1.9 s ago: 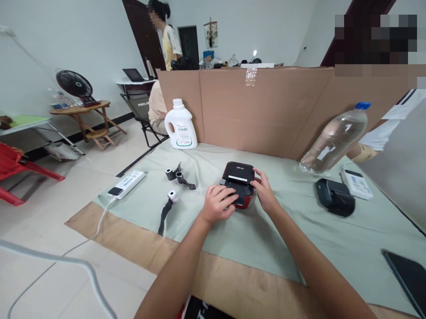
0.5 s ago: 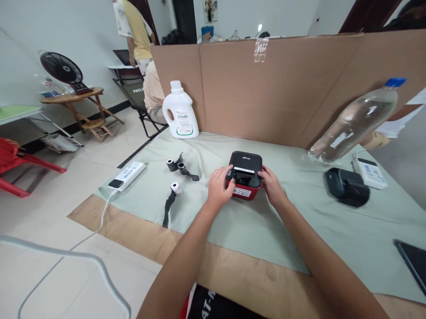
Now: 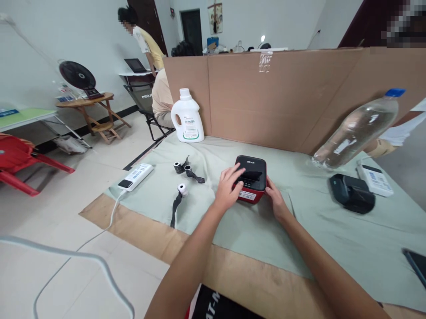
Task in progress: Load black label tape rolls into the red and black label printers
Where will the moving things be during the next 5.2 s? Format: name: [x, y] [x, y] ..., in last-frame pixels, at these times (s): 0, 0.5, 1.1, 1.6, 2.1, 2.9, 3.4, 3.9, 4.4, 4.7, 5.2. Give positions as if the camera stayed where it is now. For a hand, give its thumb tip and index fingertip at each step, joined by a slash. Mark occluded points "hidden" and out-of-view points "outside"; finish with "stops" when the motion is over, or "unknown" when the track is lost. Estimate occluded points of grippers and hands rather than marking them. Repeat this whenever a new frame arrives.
red and black label printer: [250, 178] [250, 178] [236, 162] [193, 144] [190, 147] stops
small black label printer: [351, 193] [351, 193] [351, 193] [351, 193] [351, 193] [344, 192] [283, 174] [248, 182] [249, 187] stops
left hand: [241, 181]/[245, 173] [245, 180]/[245, 179] [232, 165]/[230, 153] [189, 144]/[191, 140] [176, 143]/[176, 143] [174, 174]/[167, 164] [247, 180]/[249, 174] [241, 180]/[246, 173] [241, 181]/[244, 176] [241, 181]/[246, 176] [242, 179]/[244, 179]
right hand: [265, 185]/[262, 172] [248, 196]/[259, 173] [231, 175]/[243, 157] unknown

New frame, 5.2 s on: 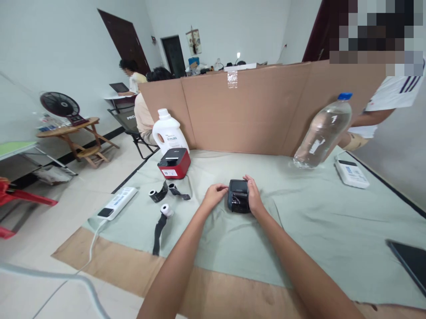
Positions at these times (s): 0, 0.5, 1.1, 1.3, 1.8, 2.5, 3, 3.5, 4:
left hand: [227, 189]/[230, 189] [229, 191]/[226, 194] [229, 191]/[227, 193] [230, 190]/[227, 193] [229, 190]/[227, 193] [230, 188]/[229, 188] [225, 192]/[232, 187] [225, 191]/[230, 178] [226, 191]/[231, 181]
right hand: [250, 179]/[243, 175] [249, 179]/[243, 176] [249, 180]/[244, 177] [249, 180]/[244, 176] [249, 184]/[245, 178] [249, 189]/[246, 178] [249, 188]/[249, 175] [248, 187]/[253, 170] [242, 188]/[241, 186]

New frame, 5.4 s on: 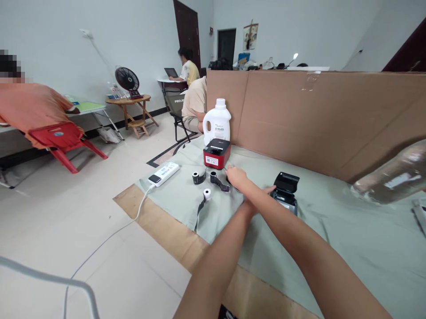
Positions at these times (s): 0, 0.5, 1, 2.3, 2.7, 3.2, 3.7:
small black label printer: hidden [285, 199] [285, 194] [284, 204] [285, 204] [285, 208] [283, 209]
black label tape roll: [196, 178] [196, 178] [231, 166] [283, 197] [285, 199] hidden hidden
right hand: [226, 171]/[229, 171] [196, 178]/[194, 173] [232, 169]/[235, 163] [286, 197]/[284, 191] [289, 187]/[295, 182] [290, 196]/[288, 193] [276, 197]/[284, 186]

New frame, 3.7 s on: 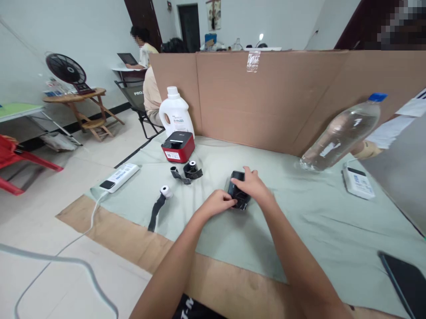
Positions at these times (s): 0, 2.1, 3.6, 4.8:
red and black label printer: [178, 146] [195, 136] [239, 179] [239, 179]
small black label printer: [239, 191] [330, 194] stops
left hand: [236, 202]/[231, 210] [180, 136]/[180, 131] [226, 184]/[229, 182] [226, 183]/[229, 179]
right hand: [233, 181]/[242, 169] [189, 149]/[202, 129] [235, 192]/[255, 175] [235, 192]/[254, 175]

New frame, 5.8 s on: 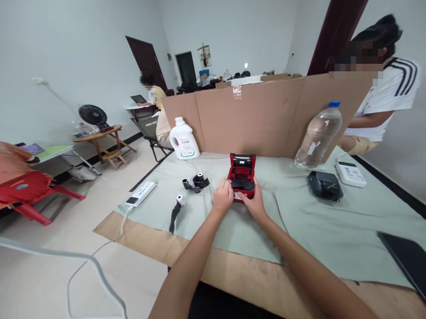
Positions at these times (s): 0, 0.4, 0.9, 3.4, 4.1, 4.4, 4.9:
black label tape roll with wide white end: [180, 199] [180, 199] [180, 199] [197, 186] [242, 177] hidden hidden
right hand: [239, 192]/[253, 177] [251, 182]/[255, 171] [242, 182]/[240, 182] [200, 180]/[201, 183] [242, 180]/[241, 181] [255, 157]/[257, 155] [252, 179]/[255, 172]

